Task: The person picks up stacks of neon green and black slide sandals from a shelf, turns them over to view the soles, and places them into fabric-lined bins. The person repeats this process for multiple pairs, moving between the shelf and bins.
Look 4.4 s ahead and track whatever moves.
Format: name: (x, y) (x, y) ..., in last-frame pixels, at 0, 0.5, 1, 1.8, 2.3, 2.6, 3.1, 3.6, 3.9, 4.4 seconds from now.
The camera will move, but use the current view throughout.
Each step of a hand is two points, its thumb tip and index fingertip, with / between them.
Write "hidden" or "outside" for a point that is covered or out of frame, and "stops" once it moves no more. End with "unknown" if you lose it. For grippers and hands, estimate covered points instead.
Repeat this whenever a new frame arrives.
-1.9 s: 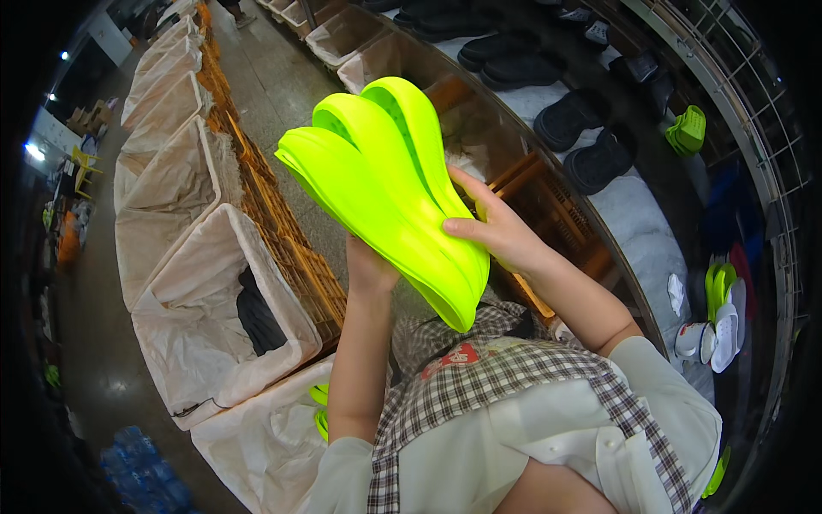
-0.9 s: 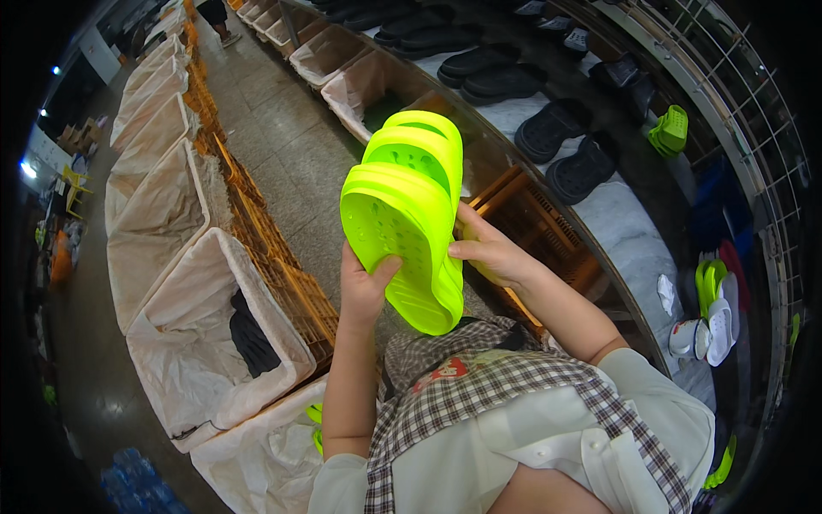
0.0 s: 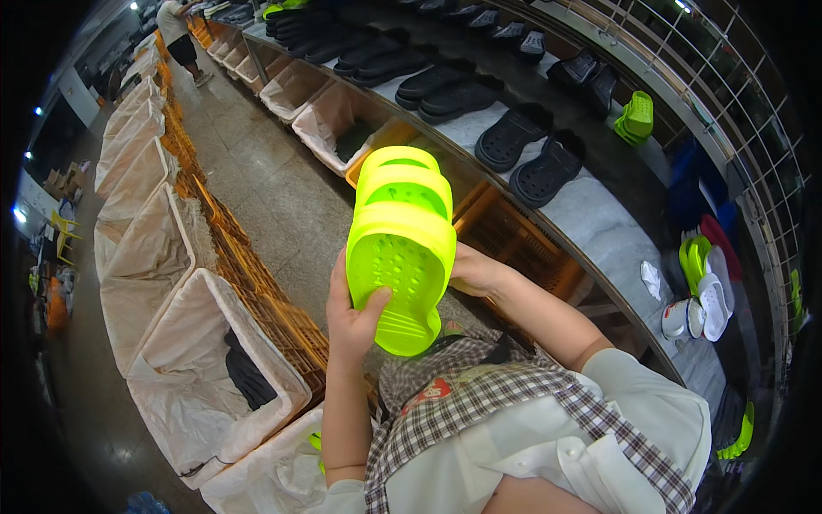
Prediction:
stack of neon green sandal soles: (401, 244) (415, 262) (384, 271) (389, 275) (409, 263) (424, 259) (415, 261) (400, 262) (398, 265) (391, 270)
left hand: (385, 290)/(355, 247) (347, 274)/(360, 249) (346, 284)/(351, 256) (351, 287)/(357, 260) (362, 272)/(371, 247) (373, 261)/(393, 240) (376, 264)/(379, 236) (366, 263)/(369, 242) (357, 261)/(370, 242) (357, 265)/(347, 238)
right hand: (428, 274)/(404, 230) (420, 260)/(408, 212) (448, 239)/(428, 243) (455, 253)/(428, 239) (477, 250)/(449, 231) (495, 245)/(465, 228) (490, 248)/(461, 227) (475, 258)/(448, 228) (473, 259)/(440, 233) (460, 288)/(434, 238)

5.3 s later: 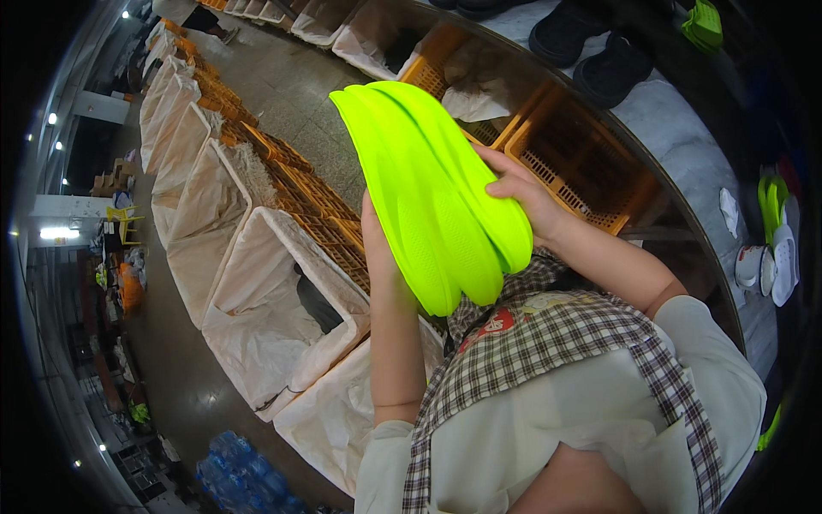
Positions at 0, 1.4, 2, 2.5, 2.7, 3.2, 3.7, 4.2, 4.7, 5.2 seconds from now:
stack of neon green sandal soles: (434, 195) (703, 173) (717, 167) stops
stack of neon green sandal soles: (701, 24) (701, 24) (701, 24) (701, 24) (695, 32) outside (410, 99) (385, 205) (389, 211) (375, 197)
left hand: (397, 190)/(403, 167) (703, 166)/(697, 134) (697, 151)/(688, 114) (473, 200)/(470, 190) (462, 219)/(458, 214) (512, 187)/(498, 166) (389, 126)/(414, 105) (380, 193)/(403, 163) (373, 199)/(399, 167) (353, 205)/(372, 167)
right hand: (490, 184)/(461, 148) (733, 204)/(713, 183) (770, 133)/(759, 117) (697, 38)/(703, 41) (703, 42)/(707, 46) (706, 33)/(696, 27) (523, 196)/(511, 109) (459, 284)/(412, 165) (473, 301)/(428, 164) (480, 238)/(456, 139)

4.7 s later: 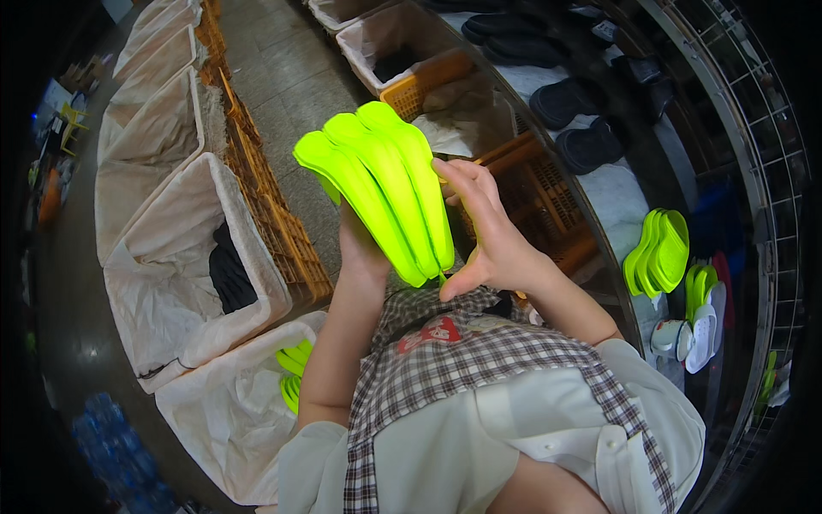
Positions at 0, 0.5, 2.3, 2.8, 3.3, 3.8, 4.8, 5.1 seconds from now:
stack of neon green sandal soles: (383, 190) (376, 171) (386, 159) (389, 158) (399, 155) (415, 165) (421, 180) (419, 177)
left hand: (346, 181)/(381, 160) (331, 177)/(358, 150) (372, 205)/(383, 171) (385, 205)/(373, 170) (387, 211)/(375, 178) (404, 227)/(393, 186) (381, 194)/(376, 164) (382, 197)/(370, 163)
right hand: (435, 307)/(438, 161) (470, 242)/(459, 151) (461, 221)/(462, 144) (460, 209)/(460, 144) (458, 219)/(461, 151) (466, 238)/(470, 149) (510, 181)/(477, 167) (510, 190)/(478, 166)

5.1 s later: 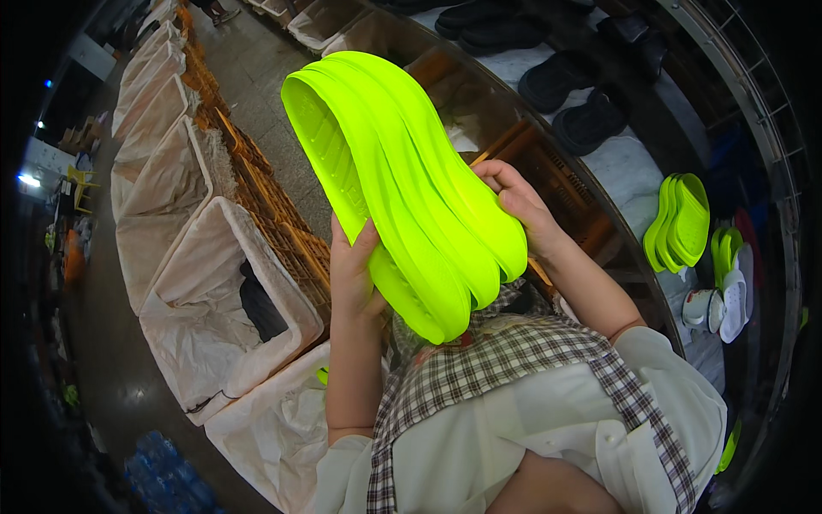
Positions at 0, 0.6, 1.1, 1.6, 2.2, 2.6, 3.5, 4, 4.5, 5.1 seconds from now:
stack of neon green sandal soles: (405, 197) (400, 192) (371, 205) (385, 203) (306, 238) (395, 210) (450, 189) (457, 191) (486, 192) (592, 201)
left hand: (375, 221)/(363, 187) (378, 211)/(364, 178) (345, 218)/(364, 188) (354, 212)/(363, 192) (316, 224)/(330, 218) (371, 206)/(395, 186) (411, 220)/(403, 165) (420, 225)/(412, 165) (466, 208)/(469, 161) (613, 158)/(617, 179)
right hand: (499, 192)/(466, 171) (491, 219)/(464, 166) (479, 234)/(448, 163) (481, 204)/(448, 162) (503, 192)/(459, 185) (480, 217)/(440, 177) (521, 169)/(476, 156) (529, 173)/(479, 157) (579, 188)/(540, 163) (663, 187)/(653, 178)

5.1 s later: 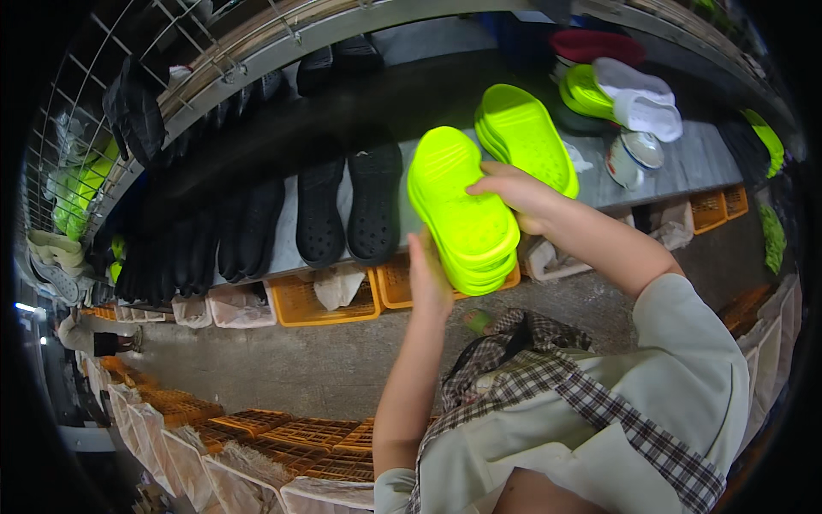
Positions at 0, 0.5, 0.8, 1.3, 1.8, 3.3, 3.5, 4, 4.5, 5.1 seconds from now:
stack of neon green sandal soles: (462, 209) (487, 184) (545, 140) stops
stack of black sandal soles: (357, 55) (357, 55) (357, 55) (357, 55) (398, 50) (181, 409) (190, 416) (191, 423) (192, 429) (187, 403)
left hand: (407, 232)/(439, 216) (436, 196)/(467, 189) (418, 292)/(427, 279) (322, 378)/(325, 374) (314, 377)/(317, 376) (196, 418)/(201, 389) (206, 417)/(211, 392) (210, 414)/(215, 392) (212, 418)/(214, 397) (214, 407)/(206, 396)
right hand: (466, 189)/(455, 181) (502, 246)/(489, 220) (395, 271)/(383, 253) (379, 93)/(389, 84) (405, 53)/(410, 56) (193, 416)/(189, 378) (198, 422)/(184, 388) (226, 447)/(195, 413) (247, 456)/(202, 425) (200, 419)/(194, 386)

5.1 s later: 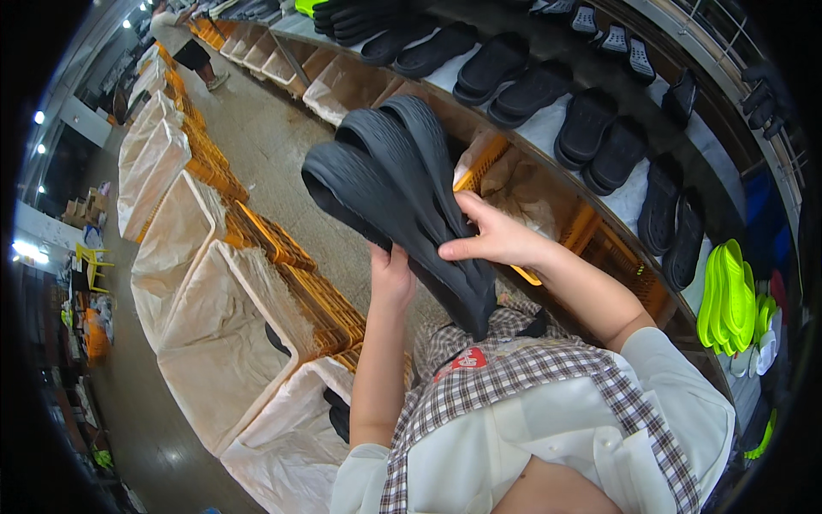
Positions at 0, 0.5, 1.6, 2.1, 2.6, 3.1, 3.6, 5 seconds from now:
stack of black sandal soles: (401, 206) (407, 198) (417, 255) (401, 256) (409, 239) (640, 222) (703, 253) (678, 248)
stack of black sandal soles: (678, 98) (678, 98) (678, 98) (678, 98) (678, 98) (678, 98) (678, 98) (687, 116)
left hand: (399, 235)/(386, 209) (414, 243)/(397, 212) (388, 251)/(417, 238) (388, 257)/(417, 241) (406, 253)/(382, 216) (524, 264)/(511, 205) (486, 276)/(489, 258) (464, 295)/(457, 285)
right hand: (442, 256)/(432, 197) (455, 274)/(444, 191) (462, 258)/(439, 222) (468, 291)/(437, 236) (471, 299)/(466, 220) (670, 247)/(643, 229) (721, 243)/(708, 243) (695, 121)/(693, 122)

